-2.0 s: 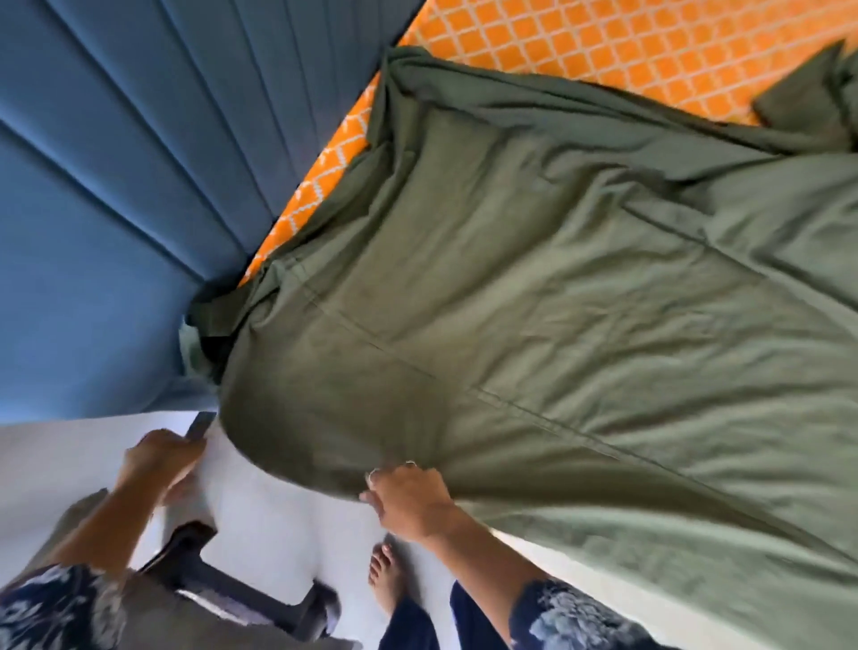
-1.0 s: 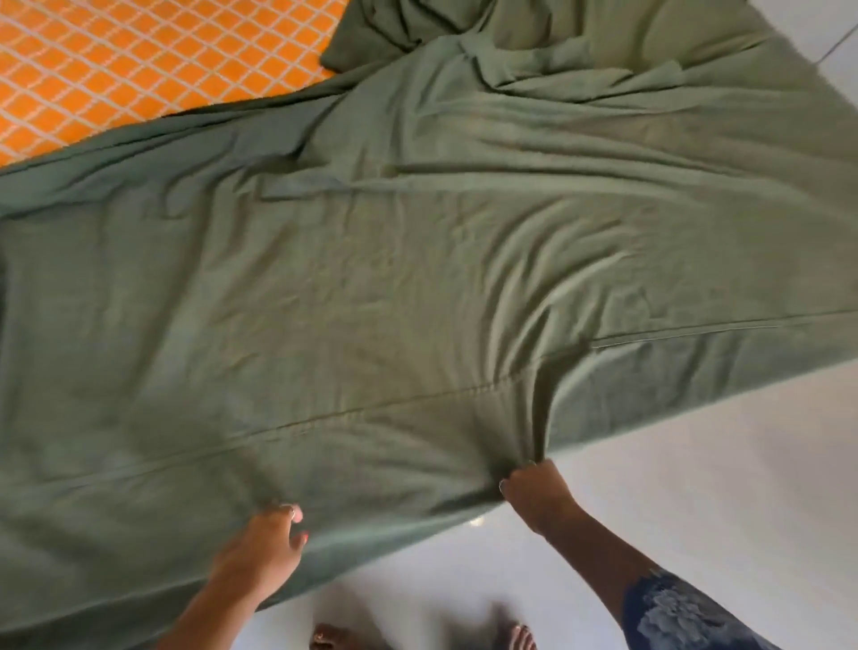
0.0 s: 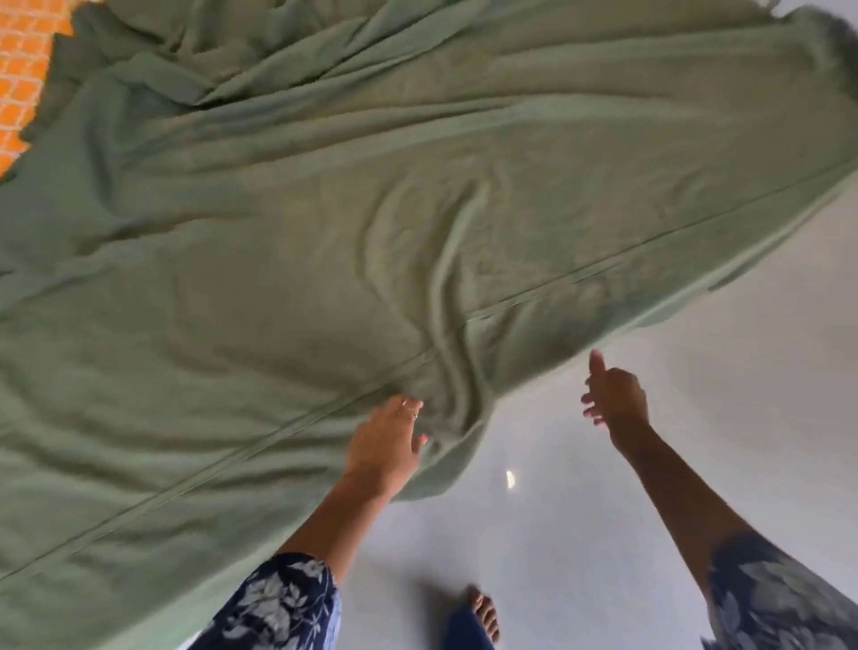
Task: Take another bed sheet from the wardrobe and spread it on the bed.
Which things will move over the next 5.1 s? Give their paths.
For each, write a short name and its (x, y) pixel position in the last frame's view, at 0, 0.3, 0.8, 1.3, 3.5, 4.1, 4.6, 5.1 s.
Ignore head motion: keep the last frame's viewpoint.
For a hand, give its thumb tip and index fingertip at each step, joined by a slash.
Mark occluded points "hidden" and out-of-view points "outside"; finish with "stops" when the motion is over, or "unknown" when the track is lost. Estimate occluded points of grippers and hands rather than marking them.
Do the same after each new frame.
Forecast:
olive green bed sheet: (308, 214) (388, 191) (475, 116) (570, 94) outside (218, 333) stops
left hand: (425, 424)/(419, 387) (504, 403)/(495, 357) (592, 290)/(579, 263) (626, 215)/(594, 205) outside outside outside outside
right hand: (593, 348)/(581, 393) (613, 317)/(602, 332) (755, 215)/(765, 228) (748, 152)/(775, 136) outside outside outside outside

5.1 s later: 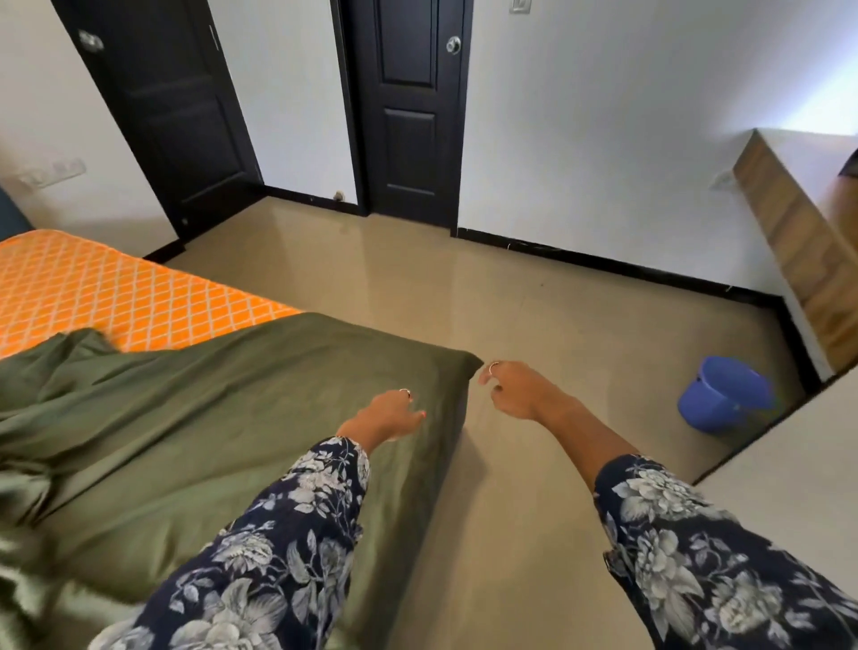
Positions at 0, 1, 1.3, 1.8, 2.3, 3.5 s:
left hand: (421, 412)/(406, 398) (379, 222)/(354, 215) (364, 220)/(338, 217) (290, 208)/(265, 225) (222, 196)/(195, 205) (143, 325)/(138, 344)
right hand: (501, 392)/(481, 387) (413, 197)/(398, 185) (378, 191)/(360, 183) (295, 179)/(270, 170) (223, 172)/(197, 167) (95, 310)/(56, 326)

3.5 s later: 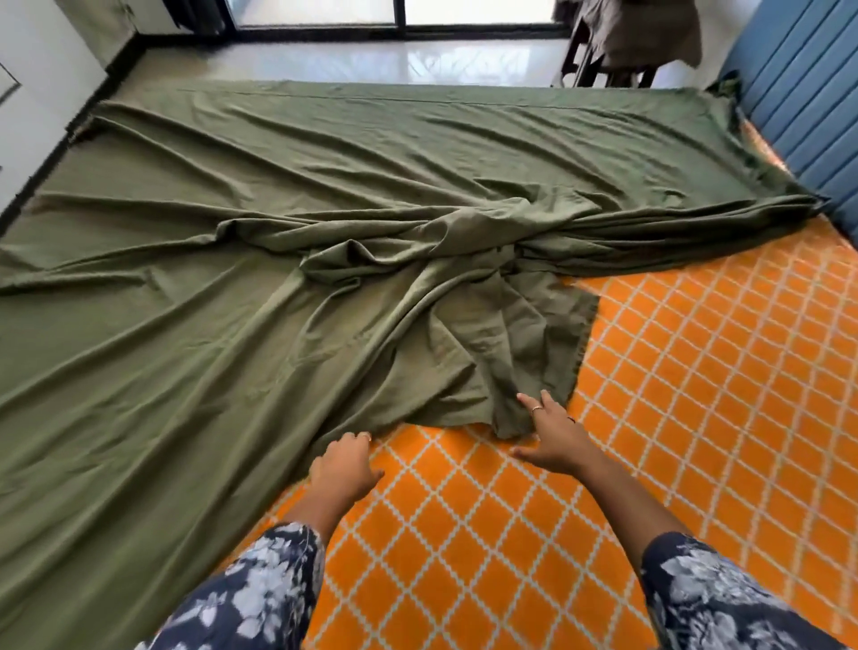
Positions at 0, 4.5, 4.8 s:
olive green bed sheet: (308, 261) outside outside
left hand: (386, 467)/(366, 434) outside outside
right hand: (509, 450)/(520, 388) outside outside

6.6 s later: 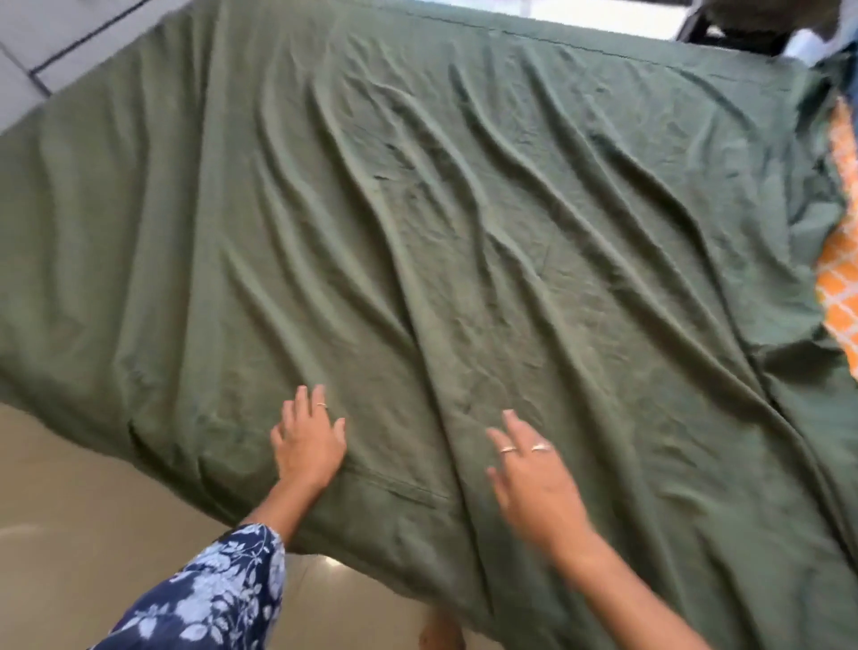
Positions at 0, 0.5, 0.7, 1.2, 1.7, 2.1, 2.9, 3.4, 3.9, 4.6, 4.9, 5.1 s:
olive green bed sheet: (429, 268) (310, 256) (312, 260) (200, 226) (101, 195) (56, 170) outside outside outside outside outside outside
left hand: (342, 423)/(314, 389) (190, 451)/(188, 478) (161, 476)/(161, 502) (34, 413)/(44, 441) outside outside outside outside outside outside outside outside
right hand: (492, 486)/(494, 447) (288, 506)/(294, 493) (261, 542)/(262, 538) (28, 429)/(49, 398) (15, 414)/(14, 412) outside outside outside outside outside outside outside

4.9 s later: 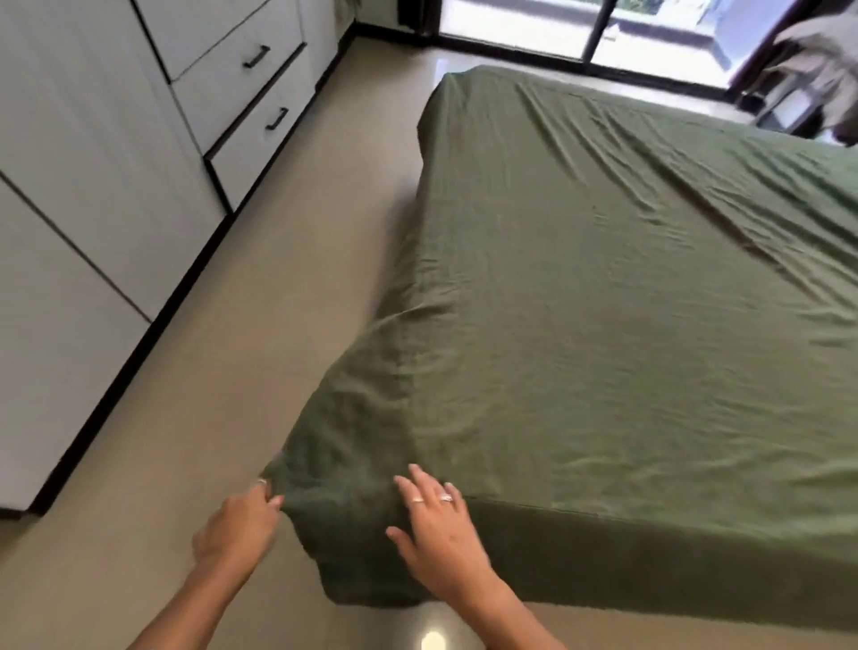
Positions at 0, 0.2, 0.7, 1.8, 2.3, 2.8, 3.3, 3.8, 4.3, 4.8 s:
olive green bed sheet: (643, 308) (696, 314) (738, 329) (744, 321) (656, 299) (672, 295) (665, 324) (682, 300) (752, 315) (808, 314)
left hand: (274, 484)/(267, 487) (425, 517)/(407, 486) (460, 543)/(488, 529) (423, 458)/(390, 468) (339, 468)/(333, 479) (326, 494)/(314, 500) (378, 506)/(357, 515) (362, 506)/(344, 508) (529, 488)/(511, 469) (815, 603)/(782, 562)
right hand: (391, 527)/(399, 476) (559, 597)/(571, 528) (659, 562)/(655, 563) (538, 562)/(549, 533) (452, 465)/(469, 478) (584, 513)/(602, 541) (580, 519)/(557, 527) (566, 570)/(547, 585) (734, 590)/(714, 603) outside

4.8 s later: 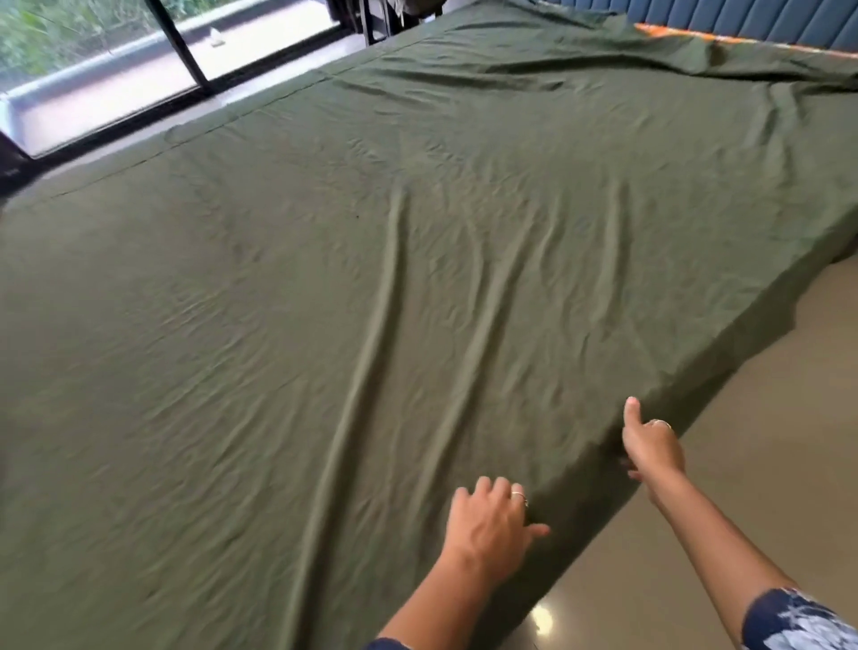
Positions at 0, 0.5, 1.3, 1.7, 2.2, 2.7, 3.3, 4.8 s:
olive green bed sheet: (375, 268) (456, 206) (550, 165) (618, 121) (645, 95) (719, 52) (691, 57) (802, 10)
left hand: (542, 575)/(502, 552) (598, 478)/(567, 473) (756, 304)/(751, 313) (821, 216)/(785, 233) outside/(849, 213) outside outside outside
right hand: (636, 405)/(630, 441) (667, 418)/(676, 449) (816, 286)/(811, 311) outside outside outside outside outside

